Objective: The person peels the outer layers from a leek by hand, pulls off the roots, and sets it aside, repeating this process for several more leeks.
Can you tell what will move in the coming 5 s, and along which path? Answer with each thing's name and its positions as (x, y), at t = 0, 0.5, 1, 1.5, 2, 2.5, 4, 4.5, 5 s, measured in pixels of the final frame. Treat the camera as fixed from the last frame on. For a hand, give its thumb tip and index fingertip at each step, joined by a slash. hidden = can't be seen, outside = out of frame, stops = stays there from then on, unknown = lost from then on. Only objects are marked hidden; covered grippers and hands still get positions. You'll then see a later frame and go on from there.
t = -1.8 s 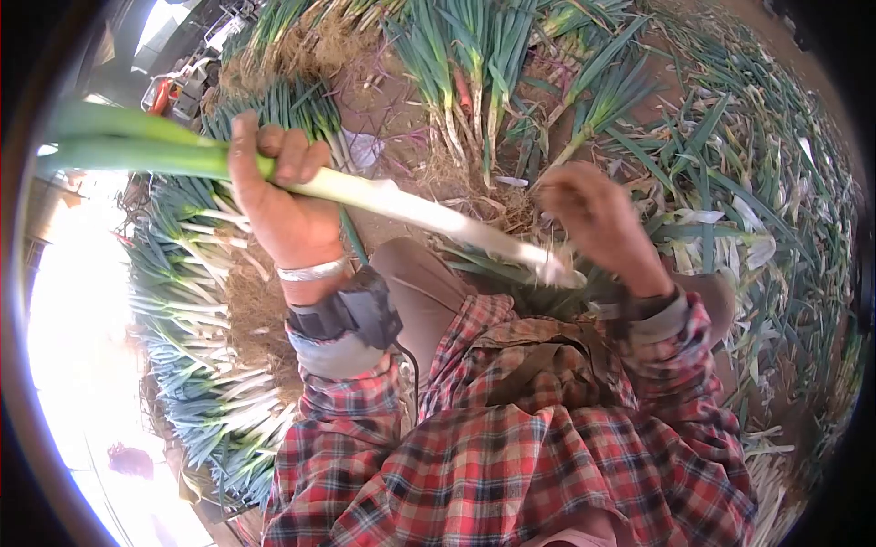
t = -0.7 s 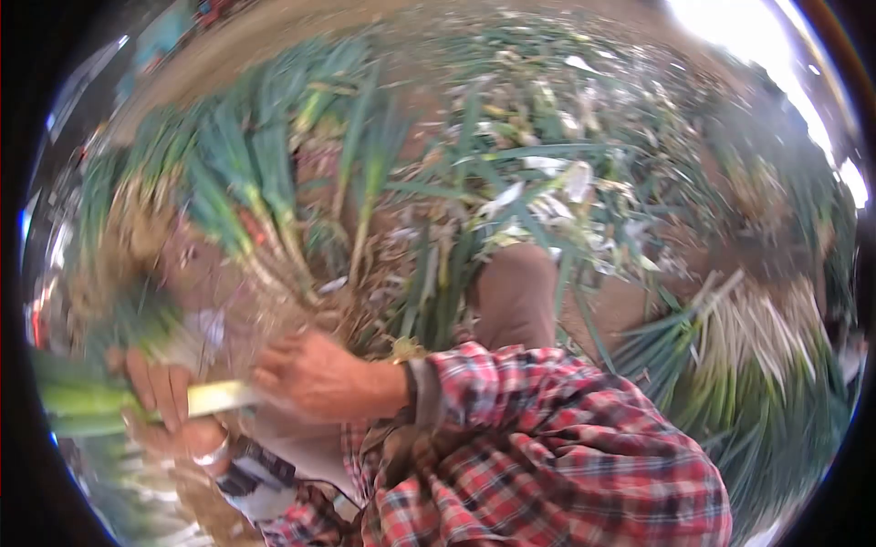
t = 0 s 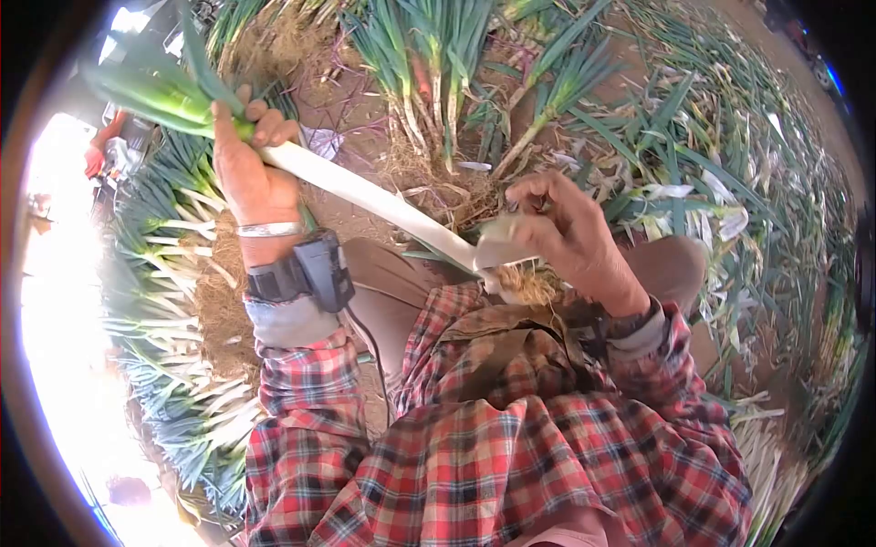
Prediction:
leek: (281, 155) (199, 181) (205, 187) (187, 199) (168, 231) (213, 246) (244, 218) (277, 237) (154, 409)
left hand: (217, 107)/(247, 93) (133, 157)/(148, 156) (142, 173)/(157, 178) (107, 208)/(124, 183) (90, 262)/(103, 228) (120, 250)/(142, 239) (159, 210)/(183, 230) (226, 236)/(231, 237) (174, 409)/(163, 411)
right hand: (514, 216)/(509, 199) (606, 270)/(613, 264) (464, 247)/(462, 245) (600, 183)/(598, 149) (433, 230)/(423, 199) (471, 220)/(464, 195) (605, 193)/(613, 170) (516, 247)/(506, 218) (225, 402)/(201, 381)

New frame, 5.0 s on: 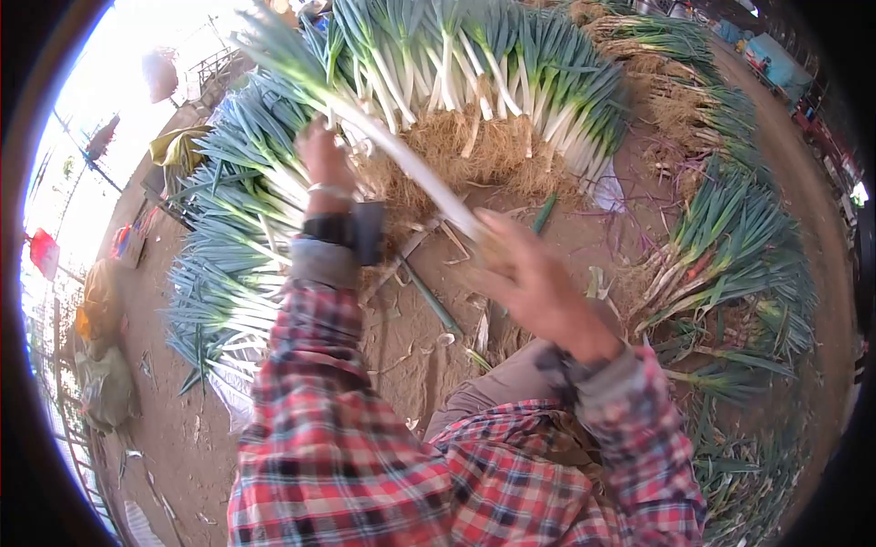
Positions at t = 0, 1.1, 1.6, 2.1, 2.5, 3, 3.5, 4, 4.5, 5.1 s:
leek: (691, 379) (701, 376) (736, 377) (720, 396) (750, 354) (742, 325) (755, 303) (761, 331) (774, 353) (784, 327)
left hand: (337, 136)/(324, 119) (685, 323)/(674, 331) (679, 392)/(669, 387) (652, 432)/(658, 415) (822, 343)/(809, 314) (791, 308)/(783, 310) (803, 275)/(801, 308) (818, 340)/(809, 351) (813, 361)/(808, 373) (808, 341)/(801, 358)
right hand: (479, 274)/(485, 223) (644, 359)/(636, 375) (670, 394)/(664, 377) (747, 395)/(742, 384) (768, 395)/(767, 372) (723, 445)/(725, 436) (716, 475)/(728, 471) (757, 401)/(749, 391) (796, 397)/(795, 373) (787, 429)/(785, 415)

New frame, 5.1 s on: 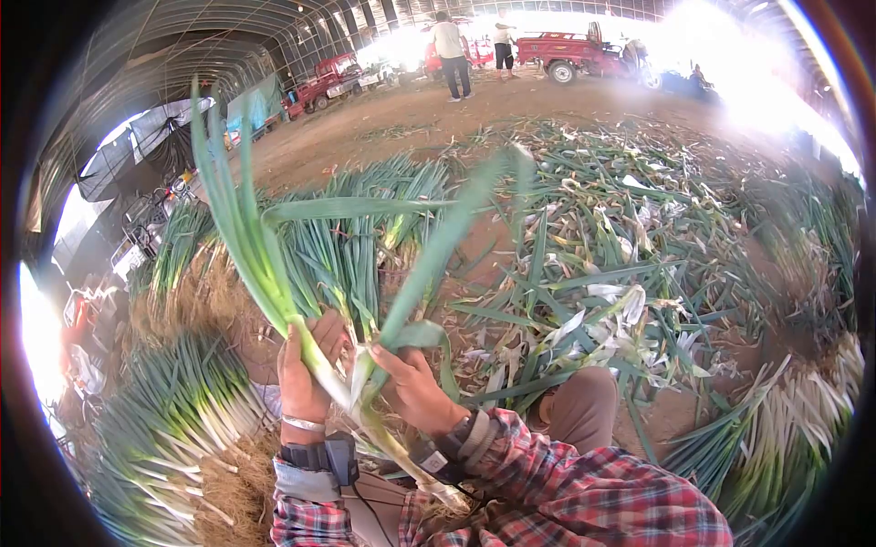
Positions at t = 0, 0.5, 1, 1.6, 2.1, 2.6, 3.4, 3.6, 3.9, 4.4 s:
leek: (301, 339) (257, 356) (231, 399) (220, 392) (269, 399) (241, 409) (259, 454) (251, 468) (232, 478) (230, 498)
outer leek leaves: (404, 312) (413, 450) (519, 345) hidden hidden hidden hidden hidden hidden hidden
white strip of leek skin: hidden hidden hidden hidden hidden hidden (436, 362) (528, 385) (471, 341) (404, 396)
left hand: (292, 327)/(319, 321) (237, 335)/(259, 334) (179, 380)/(181, 378) (175, 373)/(188, 362) (233, 375)/(254, 354) (208, 387)/(217, 381) (190, 447)/(204, 424) (176, 466)/(191, 450) (155, 481)/(171, 468) (164, 498)/(165, 491)
right hand: (374, 349)/(363, 350) (416, 481)/(429, 466) (564, 356)/(567, 337) (390, 418)/(374, 394) (349, 453)/(338, 457) (418, 480)/(407, 456) (426, 403)/(420, 409) (513, 363)/(506, 370) (446, 417)/(438, 400) (413, 462)/(414, 456)

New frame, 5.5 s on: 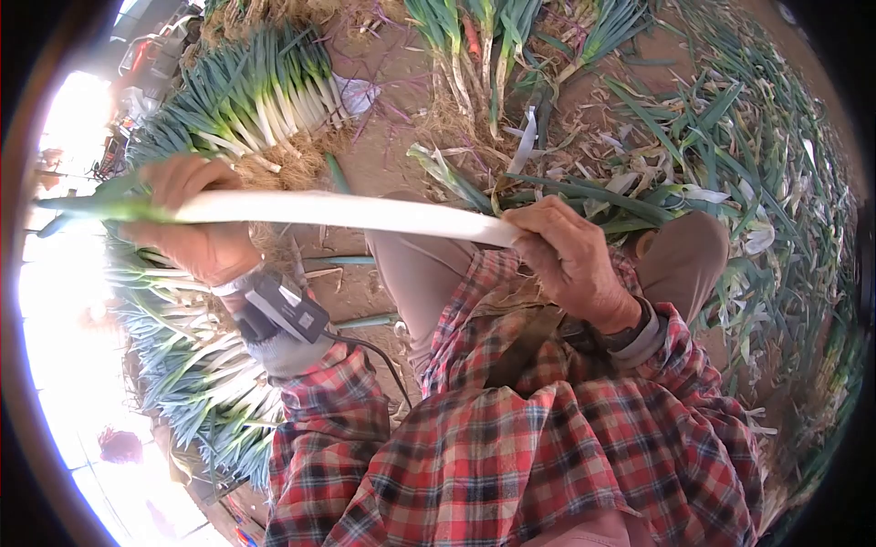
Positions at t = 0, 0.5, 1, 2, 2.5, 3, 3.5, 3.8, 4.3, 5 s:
leek: (226, 206) (261, 240) (259, 212) (169, 349) hidden hidden hidden hidden hidden hidden
leek: hidden hidden hidden hidden (454, 53) (454, 53) (465, 57) (512, 91) (538, 74) (565, 77)
leek: hidden hidden hidden hidden hidden (445, 47) (451, 54) (487, 99) (470, 29) (470, 29)
left hand: (122, 221)/(144, 208) (137, 239)/(166, 239) (188, 197)/(207, 190) (139, 376)/(112, 387) (264, 189)/(271, 185) (470, 86)/(443, 83) (479, 103)/(458, 99) (544, 168)/(528, 162) (502, 34)/(525, 40) (518, 7)/(589, 16)
right hand: (516, 245)/(514, 225) (590, 191)/(578, 201) (562, 238)/(561, 192) (334, 300)/(322, 278) (468, 150)/(473, 156) (559, 141)/(557, 149) (550, 131)/(549, 137) (514, 105)/(517, 102) (549, 97)/(534, 96) (592, 137)/(576, 109)

